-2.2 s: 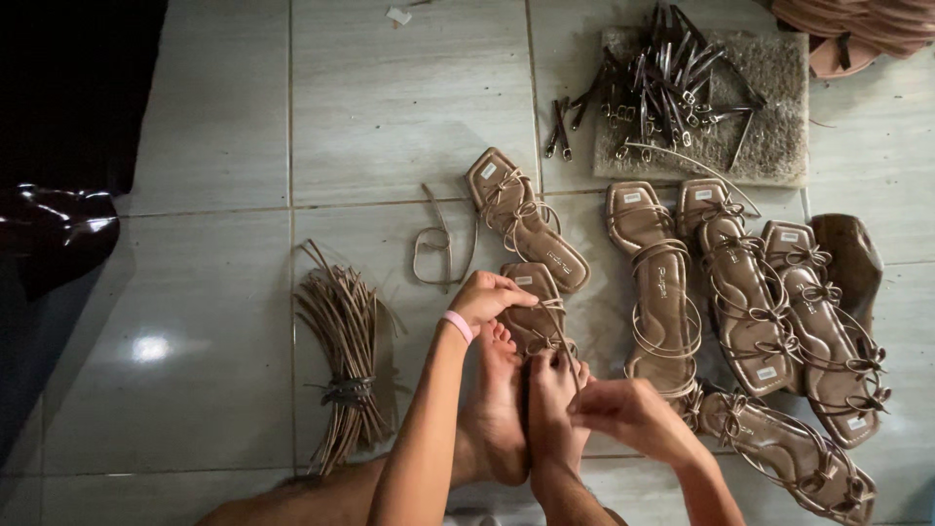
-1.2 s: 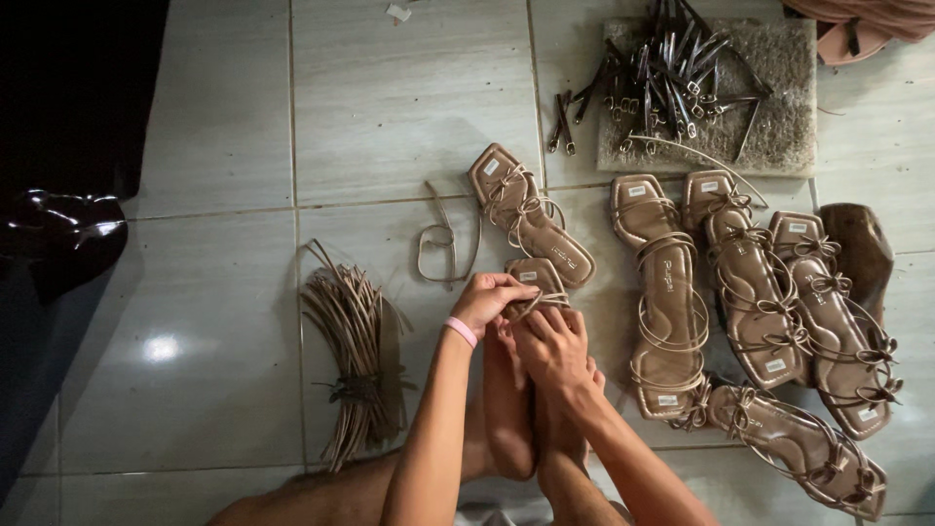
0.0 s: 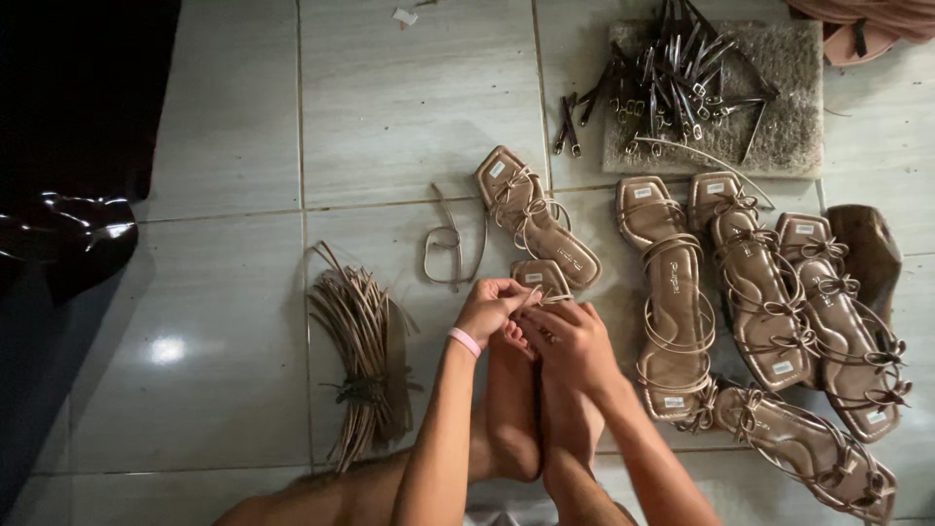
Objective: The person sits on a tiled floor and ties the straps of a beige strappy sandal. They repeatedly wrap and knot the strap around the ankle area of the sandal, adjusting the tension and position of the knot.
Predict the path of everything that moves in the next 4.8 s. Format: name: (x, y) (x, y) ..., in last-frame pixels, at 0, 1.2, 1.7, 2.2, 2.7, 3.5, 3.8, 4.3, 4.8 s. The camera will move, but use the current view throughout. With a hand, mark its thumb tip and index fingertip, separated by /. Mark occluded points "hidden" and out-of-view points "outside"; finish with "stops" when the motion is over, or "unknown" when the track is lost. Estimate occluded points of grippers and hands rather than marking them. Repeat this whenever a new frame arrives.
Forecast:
thin beige strap: (527, 301) (584, 307) (548, 299) (546, 301) (544, 311) (547, 308) stops
left hand: (537, 292)/(531, 303) (528, 298)/(529, 297) (529, 291)/(528, 296) (525, 293)/(523, 296) (522, 292)/(520, 301) (544, 311)/(540, 295) (545, 310)/(534, 295) (542, 307)/(537, 297) (546, 317)/(541, 294)
right hand: (532, 332)/(532, 313) (640, 311)/(637, 310) (567, 319)/(559, 289) (563, 312)/(559, 305) (565, 324)/(566, 318) (566, 327)/(555, 317) (569, 323)/(556, 316) (574, 321)/(564, 318) (576, 326)/(569, 317)

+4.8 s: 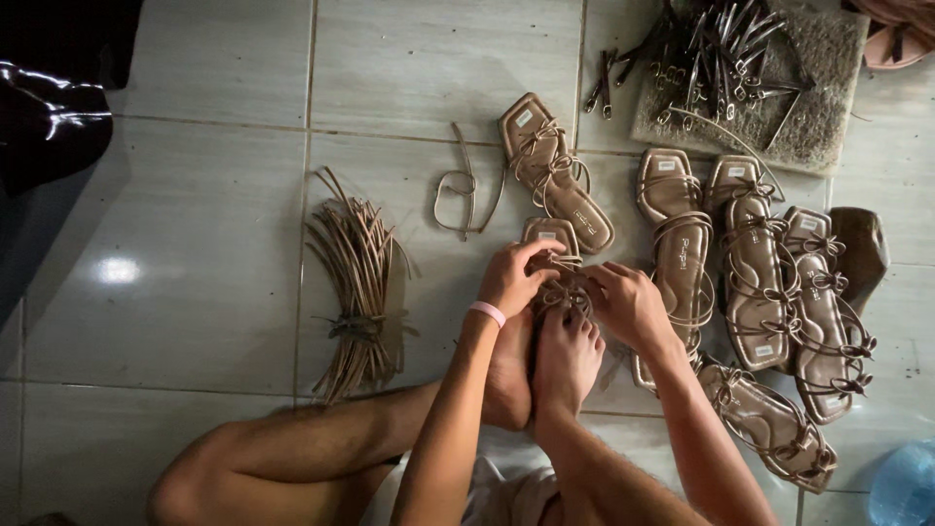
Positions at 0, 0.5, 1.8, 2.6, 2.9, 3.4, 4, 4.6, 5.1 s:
thin beige strap: (567, 266) (560, 263) (554, 261) (569, 273) (569, 276) (575, 274) (590, 278) (571, 266) (565, 272)
left hand: (558, 271)/(558, 246) (552, 260)/(554, 248) (542, 247)/(536, 251) (559, 272)/(557, 260) (556, 272)/(556, 260) (557, 279)/(558, 254) (555, 277)/(552, 254) (549, 280)/(552, 243) (545, 279)/(555, 260)
right hand: (588, 284)/(582, 274) (585, 287)/(571, 274) (549, 268)/(554, 250) (596, 299)/(580, 284) (593, 301)/(580, 289) (596, 300)/(593, 281) (630, 283)/(619, 271) (588, 274)/(586, 259) (587, 281)/(577, 270)

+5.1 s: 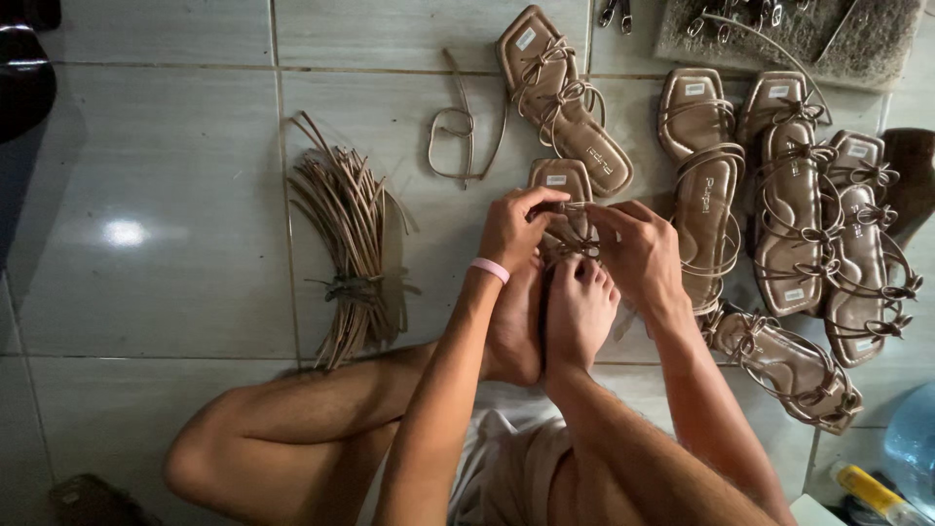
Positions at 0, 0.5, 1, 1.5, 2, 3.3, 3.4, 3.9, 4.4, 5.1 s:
left hand: (554, 215)/(564, 193) (553, 214)/(567, 192) (556, 219)/(566, 195) (554, 215)/(562, 193) (549, 207)/(553, 193) (551, 219)/(566, 192) (550, 212)/(567, 192) (544, 211)/(555, 191) (536, 221)/(544, 201) (540, 216)/(539, 205)
right hand: (600, 219)/(589, 205) (602, 210)/(581, 195) (599, 212)/(580, 199) (586, 214)/(573, 205) (568, 223)/(568, 190) (589, 214)/(588, 199) (588, 214)/(586, 198) (585, 212)/(577, 198) (589, 210)/(577, 189) (604, 232)/(588, 206)

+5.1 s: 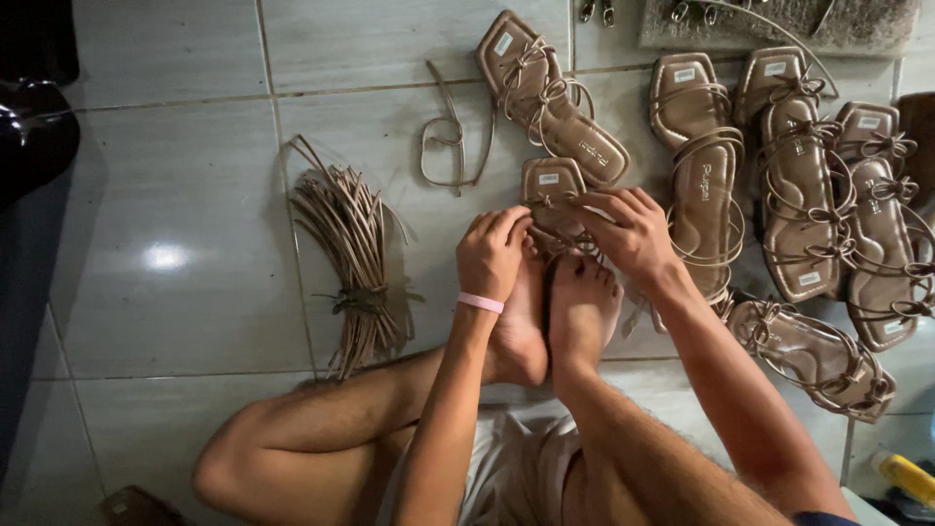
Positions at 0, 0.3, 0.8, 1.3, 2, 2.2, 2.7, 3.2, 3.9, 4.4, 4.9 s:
left hand: (525, 220)/(523, 209) (521, 225)/(523, 214) (530, 228)/(526, 199) (536, 212)/(542, 191) (534, 215)/(531, 190) (527, 216)/(518, 187) (510, 218)/(510, 208) (520, 220)/(515, 206) (527, 218)/(524, 194) (539, 207)/(543, 188) (482, 229)/(513, 213)
right hand: (592, 229)/(572, 206) (592, 219)/(572, 200) (569, 225)/(561, 203) (577, 216)/(557, 202) (563, 215)/(559, 193) (568, 221)/(576, 177) (566, 219)/(568, 191) (572, 217)/(565, 189) (569, 213)/(555, 199) (563, 205)/(553, 197) (574, 204)/(572, 172)

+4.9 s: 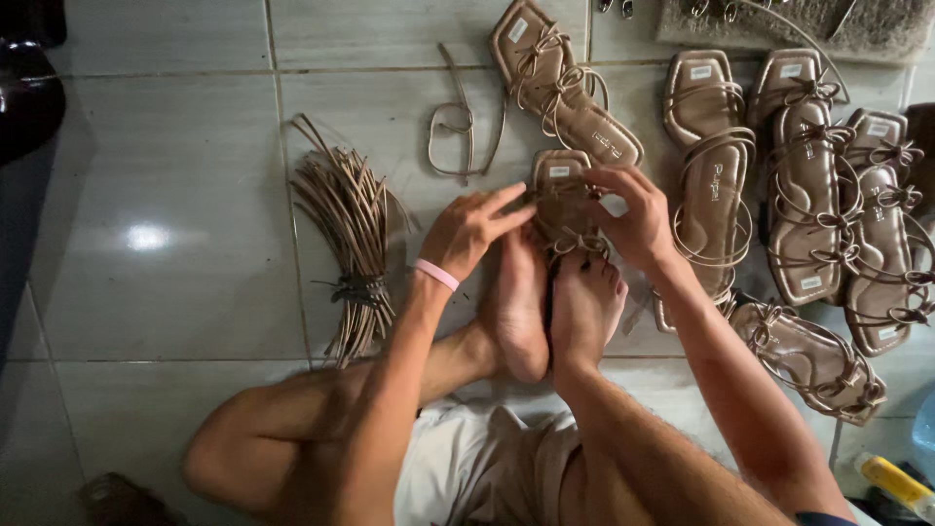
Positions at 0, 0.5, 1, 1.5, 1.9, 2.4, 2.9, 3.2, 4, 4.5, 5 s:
left hand: (491, 222)/(524, 208) (536, 231)/(555, 221) (539, 230)/(539, 225) (542, 233)/(545, 226) (544, 246)/(547, 214) (553, 202)/(550, 180) (547, 200)/(559, 180) (548, 200)/(559, 180) (556, 197)/(568, 178) (542, 203)/(540, 188) (542, 201)/(539, 196)
right hand: (586, 201)/(587, 168) (583, 205)/(590, 172) (590, 193)/(593, 177) (564, 207)/(556, 174) (567, 210)/(561, 181) (590, 211)/(590, 183) (592, 213)/(590, 188) (592, 212)/(585, 192) (595, 215)/(591, 190) (590, 212)/(586, 193) (595, 202)/(613, 188)

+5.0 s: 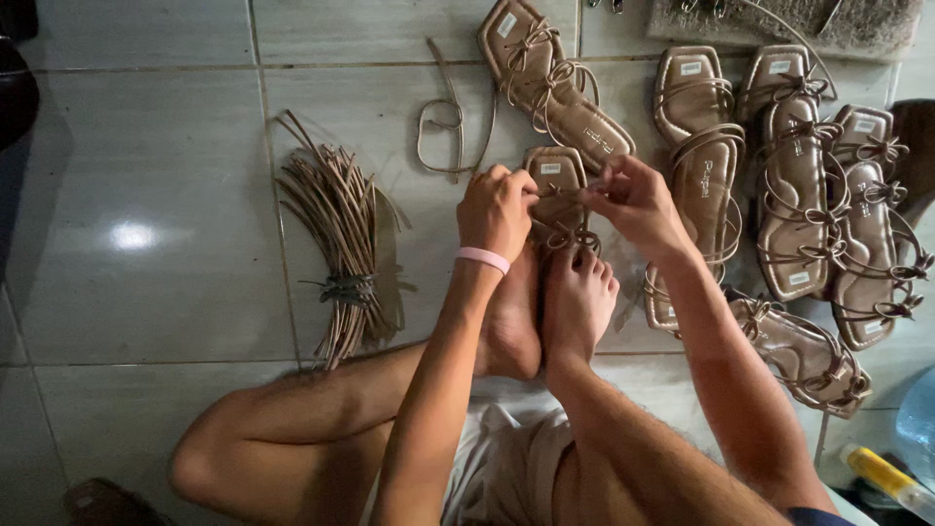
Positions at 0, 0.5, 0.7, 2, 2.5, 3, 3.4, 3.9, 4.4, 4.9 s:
left hand: (532, 197)/(528, 192) (527, 198)/(521, 193) (533, 204)/(526, 180) (545, 204)/(557, 175) (553, 198)/(557, 180) (521, 201)/(534, 175) (510, 226)/(535, 218) (520, 231)/(541, 219) (534, 218)/(553, 202) (537, 207)/(534, 202)
right hand: (584, 197)/(601, 183) (579, 192)/(595, 171) (577, 209)/(588, 187) (575, 205)/(577, 184) (573, 204)/(575, 181) (578, 202)/(579, 173) (580, 202)/(580, 175) (575, 200)/(575, 171) (577, 198)/(578, 171) (580, 201)/(564, 171)

